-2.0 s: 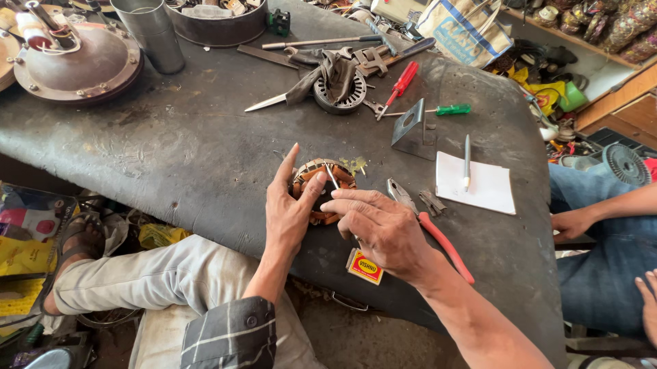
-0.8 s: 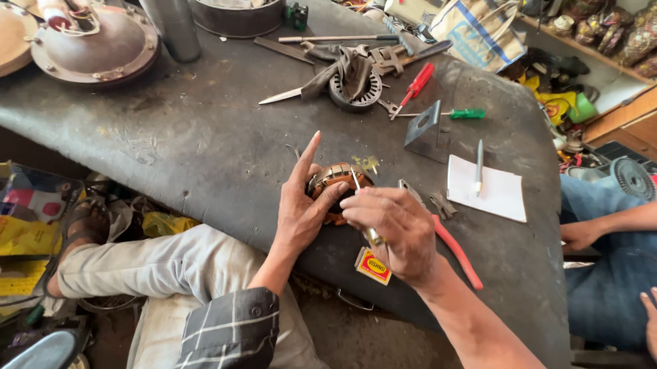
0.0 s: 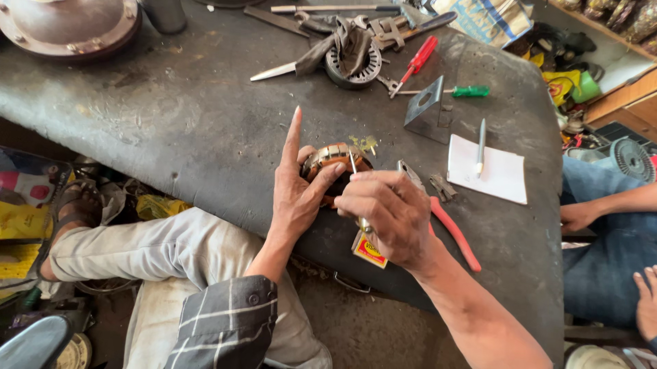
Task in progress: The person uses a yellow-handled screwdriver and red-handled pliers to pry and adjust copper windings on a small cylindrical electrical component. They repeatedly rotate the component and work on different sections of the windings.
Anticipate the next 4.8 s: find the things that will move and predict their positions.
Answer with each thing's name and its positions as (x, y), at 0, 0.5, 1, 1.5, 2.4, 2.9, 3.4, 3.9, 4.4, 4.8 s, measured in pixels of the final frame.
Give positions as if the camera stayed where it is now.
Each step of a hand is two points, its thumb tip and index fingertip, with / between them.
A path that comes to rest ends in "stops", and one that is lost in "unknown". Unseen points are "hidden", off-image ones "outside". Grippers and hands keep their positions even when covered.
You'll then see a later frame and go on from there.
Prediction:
yellow-handled screwdriver: (361, 201) (365, 198) (409, 178) (381, 187) (376, 184) (374, 185) (371, 196) (381, 194) (379, 194) (372, 189)
left hand: (341, 166)/(294, 109) (342, 163)/(296, 112) (334, 163)/(295, 113) (330, 156)/(296, 113) (335, 157)/(299, 114) (338, 159)/(299, 110) (342, 164)/(295, 110) (340, 164)/(296, 110) (345, 167)/(300, 110) (343, 169)/(295, 107)
right hand: (337, 205)/(343, 198) (344, 195)/(344, 190) (385, 177)/(403, 163) (358, 186)/(380, 181) (353, 182)/(372, 179) (351, 182)/(371, 179) (348, 187)/(360, 189) (358, 188)/(375, 189) (353, 187)/(370, 188) (346, 176)/(360, 181)

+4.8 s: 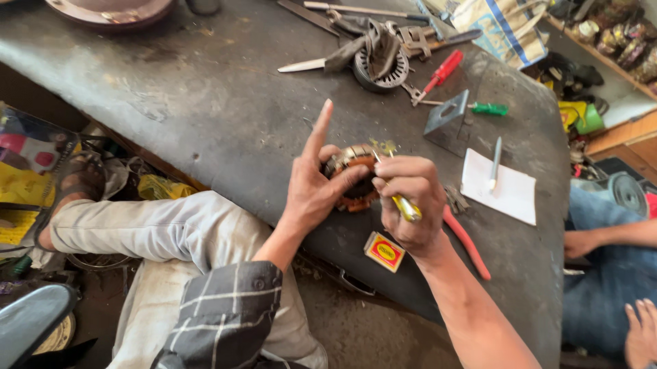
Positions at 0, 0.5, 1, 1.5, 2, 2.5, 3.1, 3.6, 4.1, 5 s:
round stator with copper windings: (353, 178) (356, 182) (358, 179) (357, 180) (356, 175) (356, 175) (356, 184) (350, 201) (353, 195) (350, 193)
yellow-handled screwdriver: (398, 193) (388, 216) (397, 212) (438, 166) (411, 167) (411, 168) (415, 172) (409, 196) (400, 205) (401, 201)
left hand: (366, 170)/(325, 102) (368, 181)/(330, 109) (370, 180)/(332, 108) (363, 175)/(327, 109) (357, 162)/(328, 112) (357, 163)/(330, 112) (353, 165)/(341, 118) (347, 175)/(360, 133) (364, 201)/(339, 123) (348, 207)/(355, 132)
right hand: (372, 177)/(387, 183) (374, 227)/(368, 213) (365, 215)/(366, 209) (421, 157)/(418, 142) (395, 162)/(385, 155) (395, 164)/(386, 157) (390, 171)/(388, 168) (373, 221)/(371, 179) (361, 215)/(366, 179) (369, 192)/(375, 169)

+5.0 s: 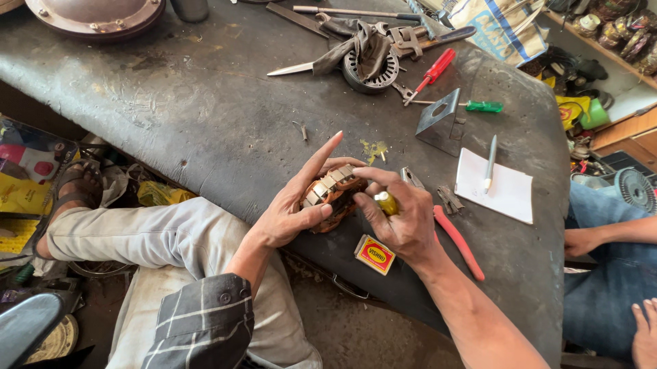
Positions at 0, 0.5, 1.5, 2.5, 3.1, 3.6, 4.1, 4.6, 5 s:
round stator with copper windings: (335, 197) (334, 196) (337, 191) (338, 185) stops
yellow-handled screwdriver: (388, 204) (390, 193) (397, 190) (380, 179) (402, 168) (379, 182) (405, 171) (394, 174) (403, 169)
left hand: (330, 211)/(339, 135) (331, 190)/(331, 135) (319, 164)/(330, 145) (326, 156)/(333, 147) stops
right hand: (356, 195)/(361, 171) (356, 188)/(364, 168) (366, 181)/(370, 167) (357, 170)/(364, 163) (374, 155)/(377, 146) (358, 172)/(354, 161) (380, 154)/(377, 148) (368, 166)/(373, 159) (371, 166)/(376, 161)

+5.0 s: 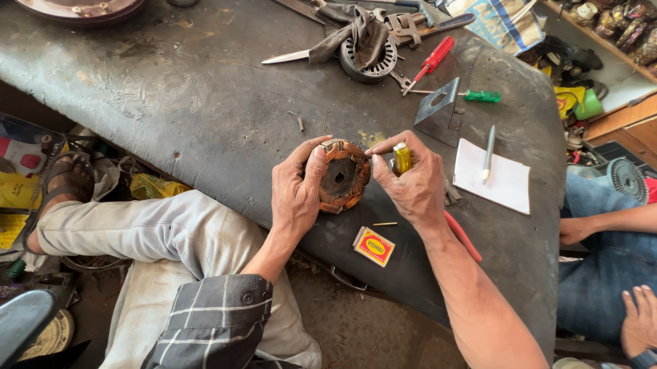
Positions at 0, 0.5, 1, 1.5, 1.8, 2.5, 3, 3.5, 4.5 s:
yellow-handled screwdriver: (402, 160) (404, 164) (397, 183) (406, 180) (403, 178) (405, 178) (407, 176) (409, 169) (413, 167)
left hand: (322, 148)/(329, 137) (311, 152)/(330, 144) (307, 155)/(331, 153) (307, 156)/(330, 154) (309, 158)/(332, 153) (309, 165)/(334, 151) (313, 175)/(340, 153) (319, 168)/(335, 140) (328, 169)/(326, 132)
right hand: (370, 157)/(375, 152) (377, 165)/(379, 161) (373, 178)/(382, 172) (382, 171)/(388, 167) (380, 170)/(372, 152) (386, 171)/(373, 159) (382, 166)/(378, 161) stops

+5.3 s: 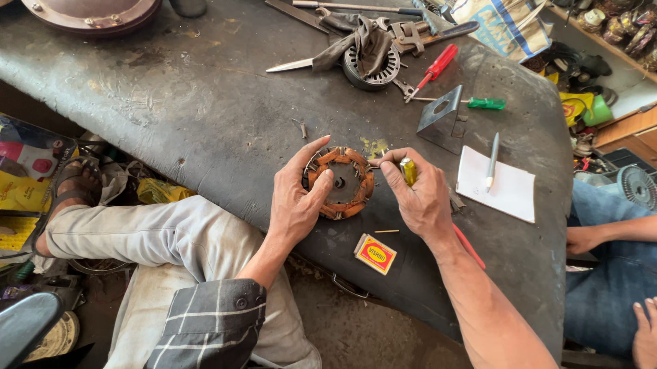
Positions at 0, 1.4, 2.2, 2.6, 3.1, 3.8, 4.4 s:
round stator with copper windings: (338, 182) (336, 182) (336, 185) (334, 190) (315, 189) (308, 192) (326, 209)
yellow-handled screwdriver: (409, 174) (418, 173) (419, 175) (420, 177) (396, 200) (385, 194) (384, 209)
left hand: (330, 171)/(327, 138) (324, 155)/(322, 135) (323, 162)/(320, 135) (312, 161)/(314, 136) (341, 209)/(296, 123) (318, 231)/(307, 120) (334, 255)/(330, 138)
right hand: (383, 163)/(382, 164) (388, 169)/(376, 160) (392, 173)/(380, 156) (382, 178)/(380, 161) (363, 208)/(350, 187) (357, 203)/(349, 181) (344, 224)/(344, 180)

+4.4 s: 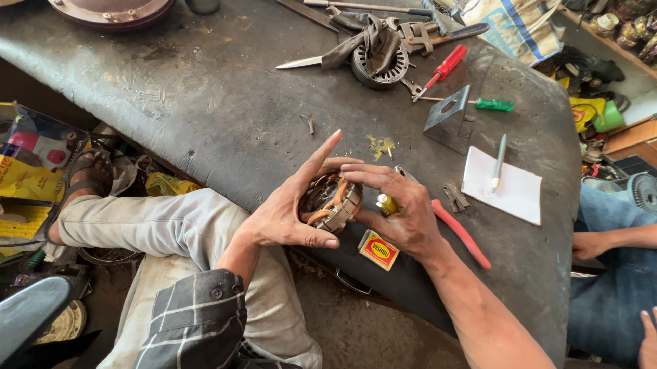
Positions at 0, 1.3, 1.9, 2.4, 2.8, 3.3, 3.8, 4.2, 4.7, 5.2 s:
round stator with copper windings: (331, 203) (322, 223) (320, 220) (320, 222) (323, 228) (322, 225) (325, 205) (329, 188) (328, 185) (326, 209)
yellow-handled screwdriver: (387, 205) (373, 226) (380, 217) (378, 218) (374, 221) (377, 217) (384, 204) (384, 193) (383, 192) (387, 204)
left hand: (337, 248)/(336, 133) (300, 253)/(315, 158) (292, 237)/(311, 161) (291, 240)/(312, 162) (299, 255)/(320, 167) (295, 247)/(316, 164) (307, 206)/(313, 155) (324, 200)/(308, 136) (317, 202)/(304, 151) (320, 230)/(313, 172)
right hand: (348, 218)/(349, 175) (338, 263)/(333, 212) (345, 253)/(340, 210) (344, 255)/(340, 214) (352, 266)/(337, 223) (350, 257)/(340, 217) (350, 230)/(344, 192) (356, 202)/(353, 174) (357, 197)/(351, 171) (353, 231)/(345, 196)

